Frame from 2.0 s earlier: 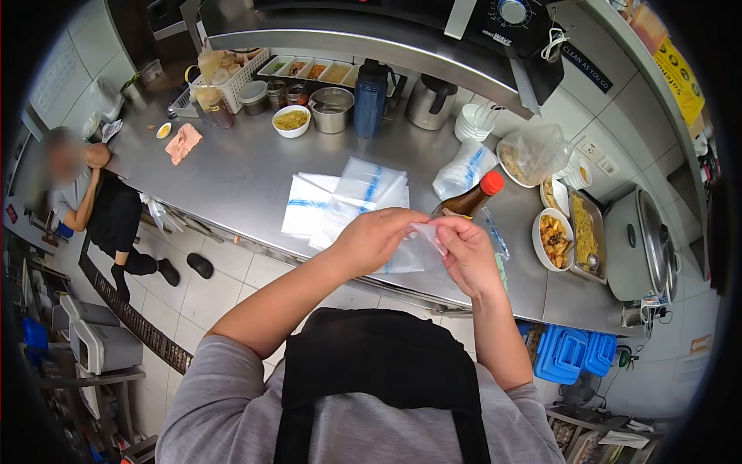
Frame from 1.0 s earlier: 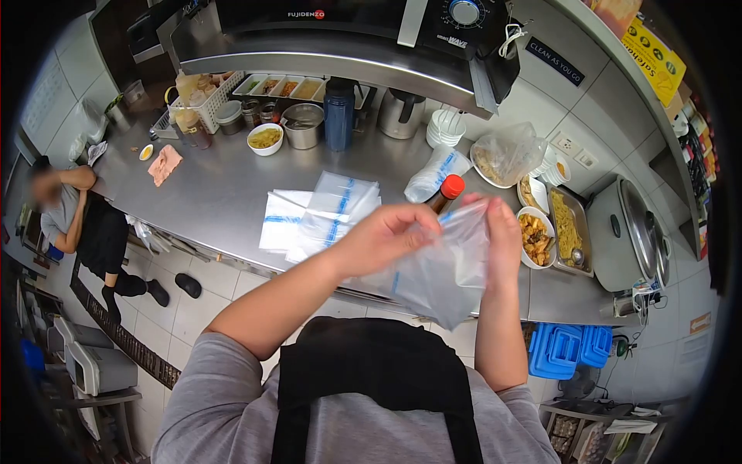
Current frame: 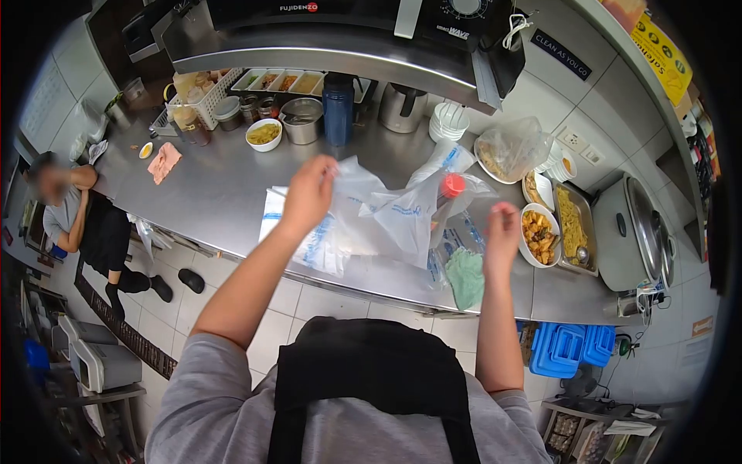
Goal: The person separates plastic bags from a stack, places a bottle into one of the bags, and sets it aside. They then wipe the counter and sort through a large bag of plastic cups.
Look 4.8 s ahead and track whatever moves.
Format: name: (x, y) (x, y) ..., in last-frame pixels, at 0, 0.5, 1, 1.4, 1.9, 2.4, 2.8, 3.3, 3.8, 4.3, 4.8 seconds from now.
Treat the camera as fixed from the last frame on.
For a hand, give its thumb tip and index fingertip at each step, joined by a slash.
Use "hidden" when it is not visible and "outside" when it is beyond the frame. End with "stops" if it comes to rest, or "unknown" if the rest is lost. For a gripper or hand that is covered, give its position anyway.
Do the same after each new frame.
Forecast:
clear plastic bag with blue print: (380, 215) (365, 249) (402, 295) (487, 269) (448, 224) (448, 224) (448, 224) (448, 224) (448, 224) hidden hidden
clear plastic bag with blue print: hidden hidden hidden hidden (327, 229) (339, 237) (372, 214) (370, 267) (388, 286) (460, 242) (444, 216)
left hand: (332, 169)/(334, 165) (379, 176)/(381, 164) (399, 278)/(404, 276) (432, 163)/(439, 163) (363, 227)/(359, 222) (329, 222)/(328, 219) (347, 224)/(348, 227) (354, 239)/(353, 224) (421, 243)/(426, 230) (422, 160)/(433, 166) (347, 187)/(345, 183)
right hand: (494, 205)/(497, 203) (396, 182)/(405, 172) (473, 203)/(478, 224) (481, 177)/(475, 180) (456, 231)/(458, 228) (465, 265)/(472, 265) (373, 250)/(358, 232) (381, 229)/(391, 244) (434, 231)/(439, 235) (492, 186)/(485, 185) (504, 210)/(499, 209)

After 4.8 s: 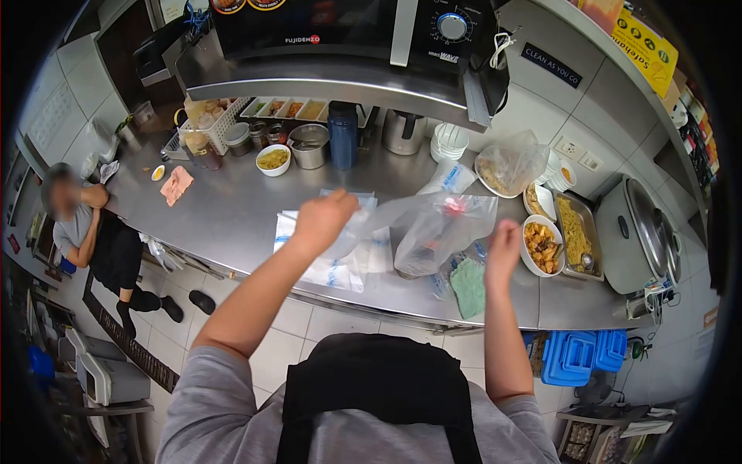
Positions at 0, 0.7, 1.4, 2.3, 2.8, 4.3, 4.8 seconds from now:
stack of plastic bags with blue print: (336, 251) (336, 251) (336, 251) (336, 251) (323, 253) (336, 237) (325, 235)
clear plastic bag with blue print: (371, 220) (364, 281) (458, 241) (451, 223) stops
left hand: (353, 207)/(352, 204) (373, 233)/(366, 212) (415, 210)/(423, 213) (331, 238)/(330, 237) (278, 249)/(302, 236) (293, 217)/(294, 207) (295, 256)/(279, 214)
right hand: (502, 222)/(499, 221) (388, 221)/(396, 220) (459, 211)/(457, 208) (468, 277)/(473, 274) (375, 252)/(356, 251) (408, 291)/(408, 270) (370, 251)/(365, 240)

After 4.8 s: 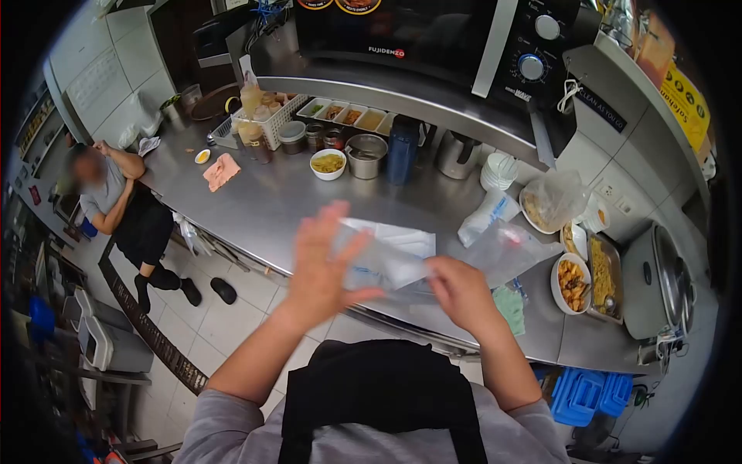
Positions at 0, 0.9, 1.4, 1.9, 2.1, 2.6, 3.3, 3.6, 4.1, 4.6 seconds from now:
bunch of clear plastic bags: (383, 269) (416, 314) (456, 326) (490, 321) (502, 290) (465, 263) (464, 280) (462, 284) (461, 297) (458, 305)
left hand: (363, 266)/(364, 223) (437, 301)/(453, 264) (449, 302)/(481, 308) (484, 299)/(497, 292) (507, 228)/(511, 216) (437, 245)/(442, 236) (451, 255)/(475, 247) (452, 261)/(484, 245) (462, 268)/(497, 253) (471, 277)/(489, 271)
right hand: (436, 271)/(433, 260) (453, 288)/(452, 287) (499, 281)/(500, 283) (560, 266)/(552, 277) (559, 229)/(551, 231) (487, 266)/(486, 264) (511, 277)/(524, 264) (496, 265)/(499, 264) (502, 256)/(497, 266) (556, 249)/(544, 256)

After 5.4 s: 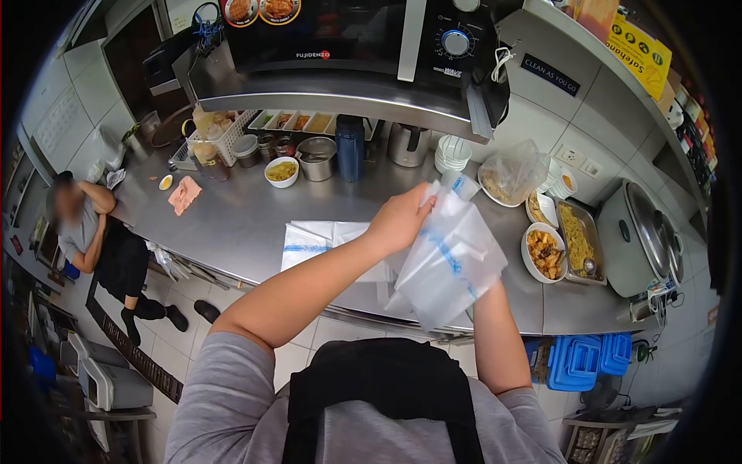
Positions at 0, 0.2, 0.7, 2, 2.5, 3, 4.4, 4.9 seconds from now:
bunch of clear plastic bags: (450, 258) (450, 241) (371, 267) (393, 281) (419, 295) (438, 220) (344, 280) (366, 309)
left hand: (432, 202)/(424, 198) (420, 225)/(420, 216) (346, 209)/(346, 200) (409, 238)/(417, 234) (444, 256)/(446, 255) (415, 227)/(417, 222) (346, 207)/(358, 160) (402, 274)/(410, 274)
right hand: (460, 216)/(447, 211) (458, 223)/(446, 216) (467, 240)/(463, 239) (453, 220)/(448, 242) (499, 244)/(490, 251) (434, 240)/(437, 235) (379, 194)/(384, 198) (514, 243)/(498, 255)

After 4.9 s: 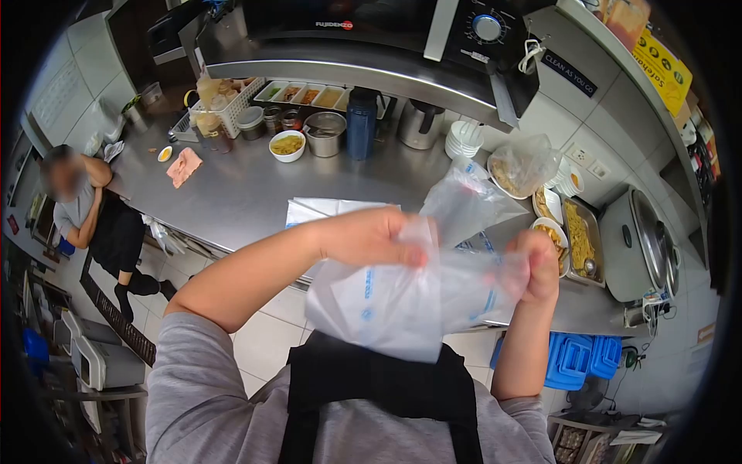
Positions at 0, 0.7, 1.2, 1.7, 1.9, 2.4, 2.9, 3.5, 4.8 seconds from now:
bunch of clear plastic bags: (383, 296) (392, 237) (377, 232) (400, 254) (434, 248) (452, 207) (448, 214) (460, 206) (475, 246)
left hand: (426, 261)/(431, 260) (388, 178)/(380, 167) (407, 194)/(393, 171) (436, 213)/(432, 211) (427, 224)/(413, 239) (417, 211)/(423, 216) (399, 217)/(394, 218) (432, 202)/(422, 191) (431, 145)/(436, 161)
right hand: (538, 238)/(521, 248) (494, 195)/(494, 189) (417, 189)/(418, 184) (458, 191)/(465, 204) (537, 204)/(522, 212) (449, 218)/(446, 217) (455, 224)/(453, 221) (498, 246)/(518, 222) (501, 181)/(488, 182)

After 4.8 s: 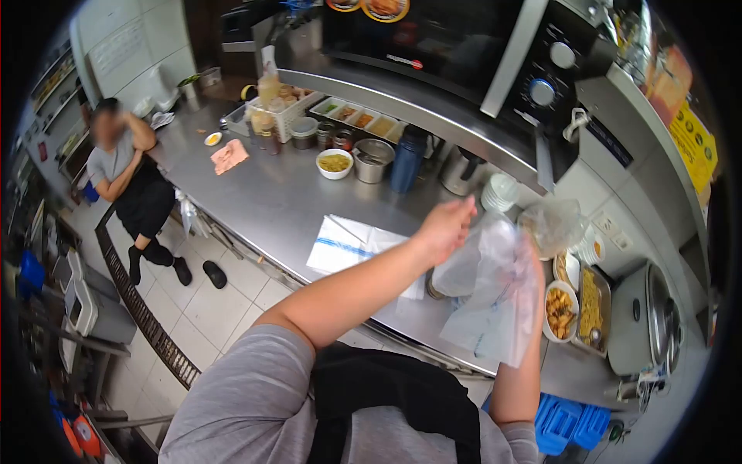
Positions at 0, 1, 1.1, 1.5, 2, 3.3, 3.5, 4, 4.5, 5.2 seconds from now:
bunch of clear plastic bags: (493, 296) (479, 257) (479, 257) (481, 255) (481, 255) (481, 255) (481, 255) hidden hidden hidden
clear plastic bag with blue print: hidden hidden hidden (373, 256) (373, 258) (451, 346) (471, 330) (512, 277) (479, 257) (466, 237)
left hand: (472, 195)/(474, 211) (443, 250)/(447, 258) (439, 253)/(443, 262) (400, 267)/(395, 253) (381, 270)/(381, 264) (458, 317)/(468, 305) (469, 311)/(471, 309) (508, 200)/(518, 204) (431, 256)/(428, 254) (452, 257)/(453, 228)
right hand: (528, 239)/(515, 239) (470, 260)/(465, 258) (469, 264)/(465, 261) (482, 297)/(485, 292) (480, 334)/(487, 330) (487, 299)/(493, 311) (522, 294)/(512, 301) (550, 224)/(542, 224) (469, 269)/(466, 268) (473, 245)/(484, 241)

